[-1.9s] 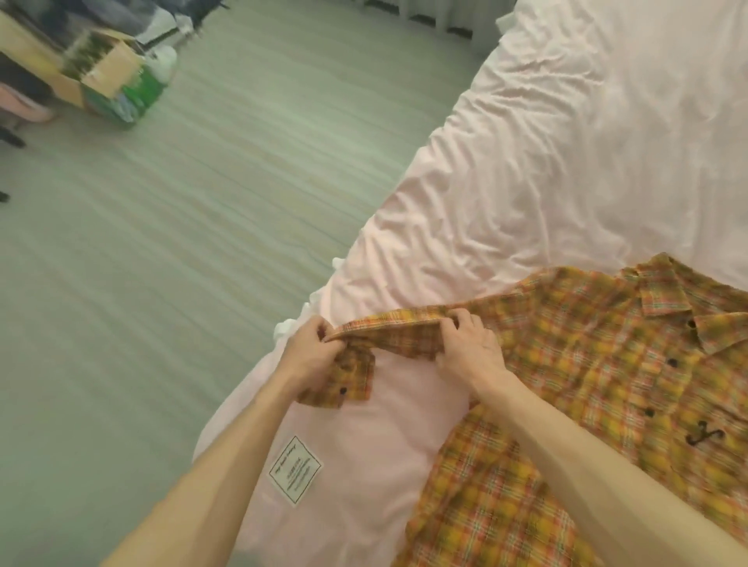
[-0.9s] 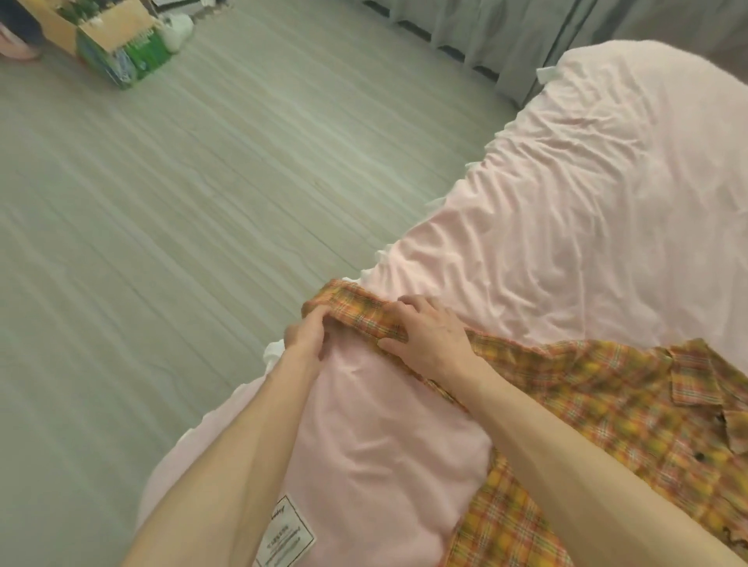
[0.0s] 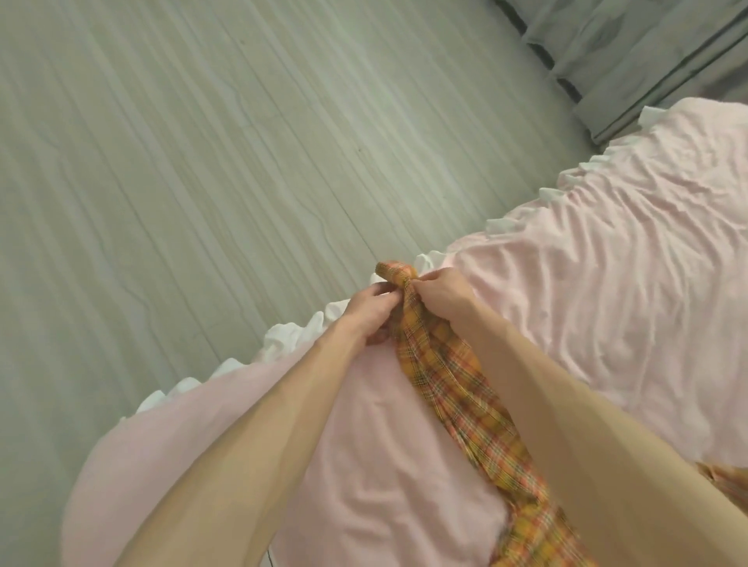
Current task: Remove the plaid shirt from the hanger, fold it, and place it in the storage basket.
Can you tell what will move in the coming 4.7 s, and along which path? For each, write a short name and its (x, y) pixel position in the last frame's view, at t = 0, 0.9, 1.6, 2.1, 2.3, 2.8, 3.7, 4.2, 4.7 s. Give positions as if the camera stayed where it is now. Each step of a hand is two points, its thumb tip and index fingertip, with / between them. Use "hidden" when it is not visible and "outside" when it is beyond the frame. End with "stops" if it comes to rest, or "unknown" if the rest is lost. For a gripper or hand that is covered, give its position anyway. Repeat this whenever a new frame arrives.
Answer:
yellow plaid shirt: (514, 503) (567, 546) outside outside outside outside outside outside outside
left hand: (412, 285)/(410, 287) (375, 254)/(379, 266) (350, 285)/(358, 288) (464, 278)/(491, 291) (591, 356)/(595, 370) outside (575, 554)/outside (512, 512)/(511, 513) (514, 519)/(520, 519)
right hand: (413, 280)/(410, 293) (481, 245)/(480, 252) (431, 248)/(432, 244) (560, 291)/(555, 287) (712, 422)/(720, 411) outside outside (651, 492)/(634, 491) outside/(642, 551)

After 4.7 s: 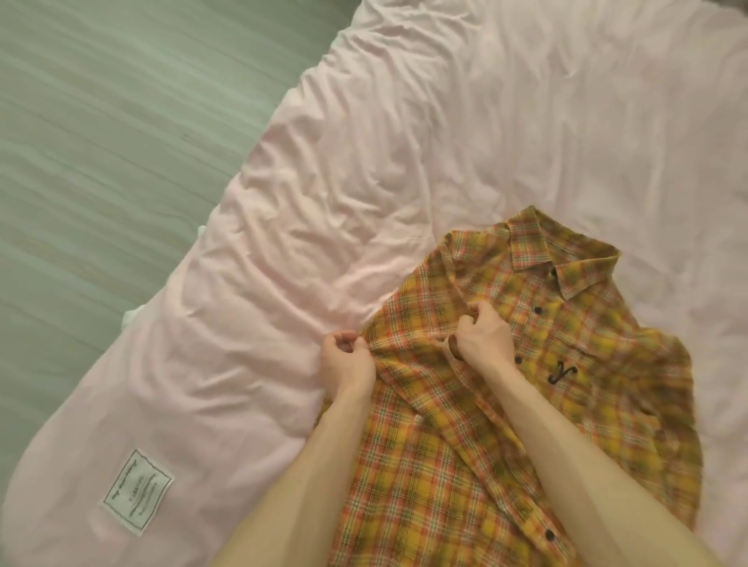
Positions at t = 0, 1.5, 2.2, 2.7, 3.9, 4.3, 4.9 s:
yellow plaid shirt: (497, 438) (514, 467) (517, 462) (505, 452) outside outside (532, 478)
left hand: (355, 339)/(355, 336) (499, 401)/(475, 323) (507, 378)/(508, 339) (494, 421)/(474, 364) outside outside (479, 526)/(435, 501)
right hand: (469, 313)/(466, 307) (614, 534)/(585, 544) (542, 486)/(558, 460) (578, 487)/(581, 452) outside outside (640, 511)/(645, 475)

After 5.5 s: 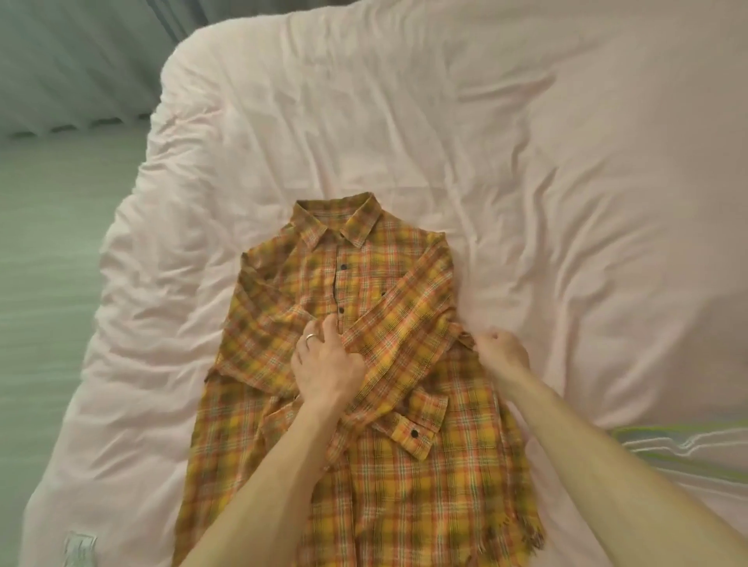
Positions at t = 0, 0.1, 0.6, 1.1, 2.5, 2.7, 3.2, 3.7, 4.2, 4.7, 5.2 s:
yellow plaid shirt: (356, 392) (369, 381) (395, 351) (390, 349) (332, 389) (334, 394) (337, 393) (338, 392) (338, 411) (344, 409) (338, 413)
left hand: (350, 356)/(330, 316) (388, 315)/(369, 284) (452, 235)/(440, 241) (447, 247)/(434, 254) (293, 410)/(278, 376) (299, 452)/(293, 413) (279, 511)/(268, 454) (179, 564)/(186, 556) outside/(239, 542) (203, 535)/(203, 536) (190, 537)/(195, 526)
right hand: (474, 333)/(473, 344) (471, 319)/(469, 339) (465, 314)/(458, 322) (479, 315)/(470, 327) (330, 456)/(353, 460) (325, 503)/(343, 512) (324, 553)/(342, 554) outside (465, 526)/(494, 509) (504, 518)/(498, 509) (514, 521)/(520, 511)

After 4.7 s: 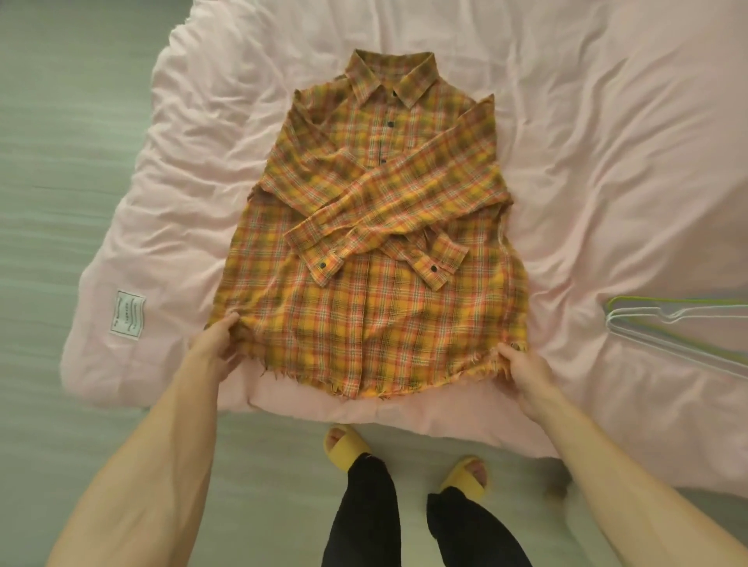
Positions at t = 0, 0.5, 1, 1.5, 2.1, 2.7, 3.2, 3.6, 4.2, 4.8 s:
yellow plaid shirt: (374, 234) (369, 233) (366, 230) (368, 234) (364, 209) (389, 133) (388, 133) (383, 122) (388, 133) (381, 130)
left hand: (237, 311)/(234, 319) (228, 305)/(230, 304) (238, 280)/(234, 282) (234, 274)/(236, 278) (226, 224)/(235, 227) (263, 70)/(269, 79) (298, 84)/(276, 71) (330, 46)/(328, 54) (279, 55)/(294, 92) (270, 57)/(261, 74)
right hand: (496, 345)/(491, 342) (505, 344)/(510, 347) (498, 315)/(506, 311) (515, 308)/(522, 311) (542, 250)/(561, 236) (532, 105)/(531, 110) (484, 105)/(519, 73) (442, 62)/(447, 64) (503, 83)/(525, 122) (490, 79)/(516, 89)

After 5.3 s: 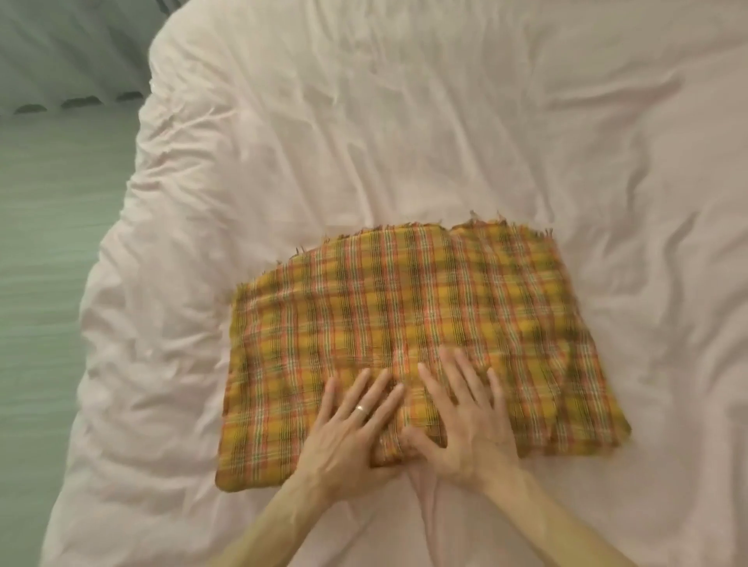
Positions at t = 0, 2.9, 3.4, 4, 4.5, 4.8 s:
yellow plaid shirt: (411, 351) (413, 387) (387, 133) (408, 441) stops
right hand: (408, 423)/(425, 364) (466, 430)/(464, 414) (673, 28)/(652, 46) (512, 531)/(515, 517) (534, 489)/(524, 499) (526, 482)/(524, 478)

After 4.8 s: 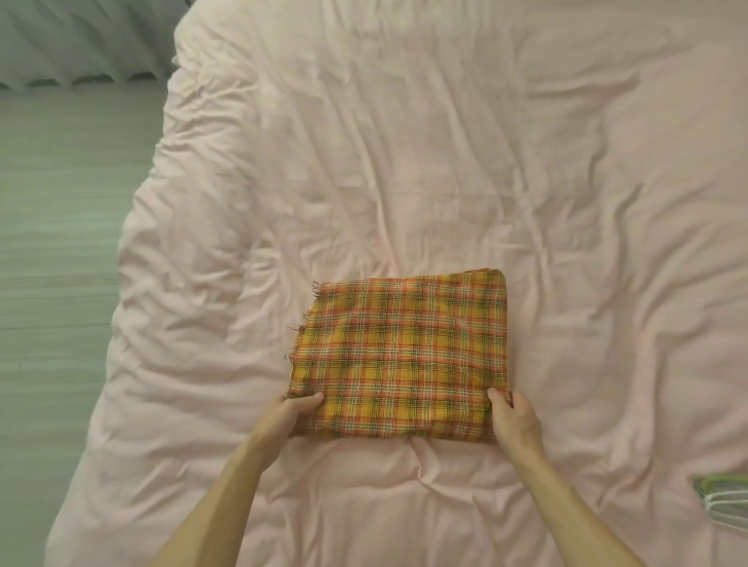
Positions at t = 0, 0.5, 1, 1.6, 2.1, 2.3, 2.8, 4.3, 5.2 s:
yellow plaid shirt: (403, 357) (403, 352) (404, 353) (401, 353) (398, 351) (395, 351) (339, 364) (371, 381) (387, 376)
left hand: (331, 394)/(325, 390) (308, 349)/(310, 362) (376, 344)/(365, 313) (377, 396)/(363, 360) (480, 432)/(491, 389) (475, 411)/(476, 403) (335, 435)/(338, 424) (402, 431)/(401, 440) (344, 330)/(308, 323)
right hand: (492, 386)/(492, 389) (499, 315)/(502, 322) (453, 324)/(465, 296) (441, 409)/(466, 357) (469, 296)/(473, 304) (467, 299)/(470, 296) (312, 288)/(335, 291) (401, 347)/(419, 325) (451, 371)/(476, 375)

